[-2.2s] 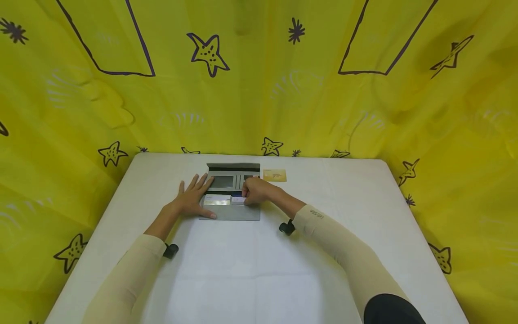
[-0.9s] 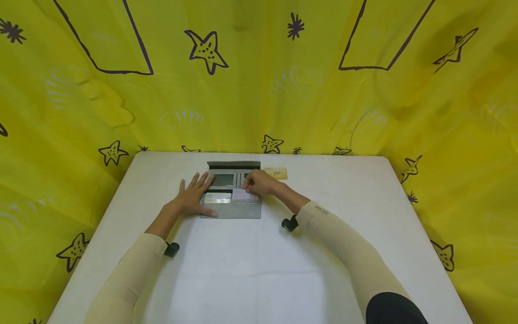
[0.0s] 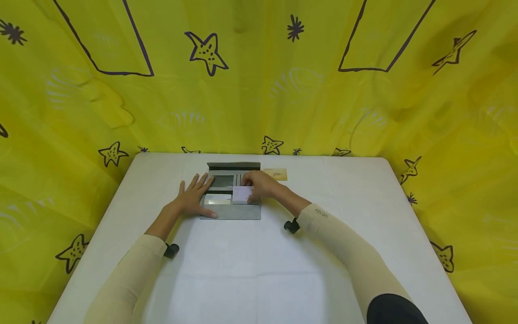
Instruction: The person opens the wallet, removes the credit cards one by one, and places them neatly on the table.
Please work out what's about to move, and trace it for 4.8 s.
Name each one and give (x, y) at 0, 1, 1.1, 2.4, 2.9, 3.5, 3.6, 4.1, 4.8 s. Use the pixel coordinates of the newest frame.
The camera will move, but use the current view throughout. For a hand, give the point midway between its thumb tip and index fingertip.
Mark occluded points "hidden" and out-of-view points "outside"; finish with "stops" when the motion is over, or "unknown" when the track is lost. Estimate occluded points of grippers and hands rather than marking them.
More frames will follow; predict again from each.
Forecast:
pale pink-white card: (244, 193) (245, 191) (245, 191) (246, 188) (250, 187) (263, 183) (265, 181) (274, 178) (288, 176)
right hand: (248, 195) (247, 191) (247, 191) (251, 188) (255, 187) (267, 184) (270, 183) (280, 180) (294, 177)

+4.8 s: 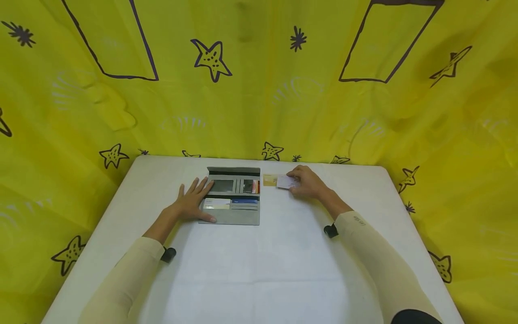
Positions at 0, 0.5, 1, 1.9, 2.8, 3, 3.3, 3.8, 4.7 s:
pale pink-white card: (288, 182) (297, 179) stops
right hand: (293, 182) (303, 180) (304, 181) (301, 180) (285, 181) (277, 185) (272, 188) (261, 193) (248, 201)

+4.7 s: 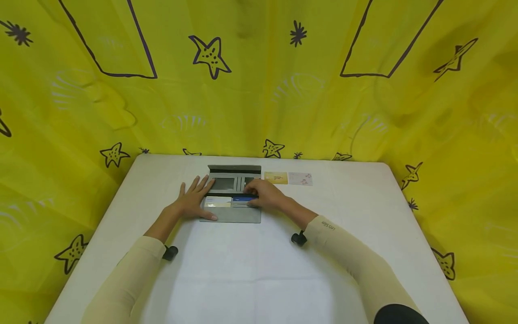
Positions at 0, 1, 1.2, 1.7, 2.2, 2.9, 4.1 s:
blue card: (244, 199) (242, 198) (242, 198) (241, 198) (244, 192) (247, 191) (254, 187)
right hand: (249, 200) (247, 202) (247, 201) (248, 195) (250, 185) (248, 193) (257, 189)

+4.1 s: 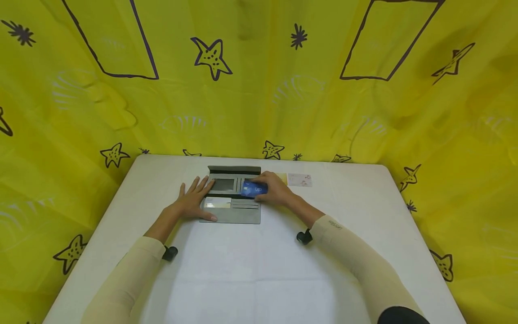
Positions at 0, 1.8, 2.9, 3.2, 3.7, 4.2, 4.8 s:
blue card: (254, 188) (304, 177) (314, 179) (317, 179) (321, 179) stops
right hand: (256, 190) (307, 179) (318, 181) (321, 180) (325, 180) stops

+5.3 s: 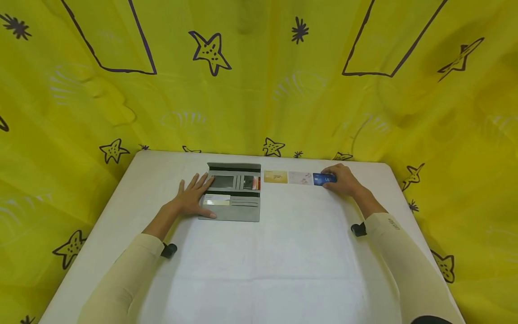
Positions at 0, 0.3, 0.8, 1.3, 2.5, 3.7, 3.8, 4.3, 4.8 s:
right hand: (328, 179) (326, 175) (302, 181) (278, 184) (245, 195) (228, 201) stops

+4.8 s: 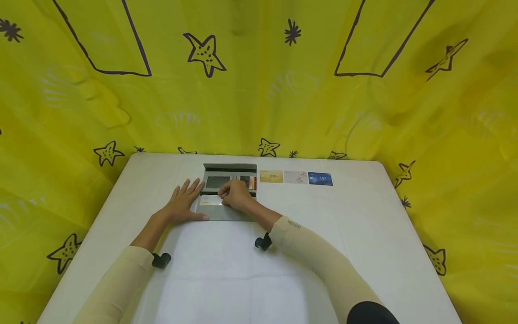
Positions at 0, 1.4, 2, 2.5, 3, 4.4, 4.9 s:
glossy gold card: (212, 202) (211, 203) (211, 203) (210, 203) (212, 201) (222, 186) (225, 187)
right hand: (224, 200) (220, 204) (220, 206) (220, 205) (221, 200) (230, 180) (229, 184)

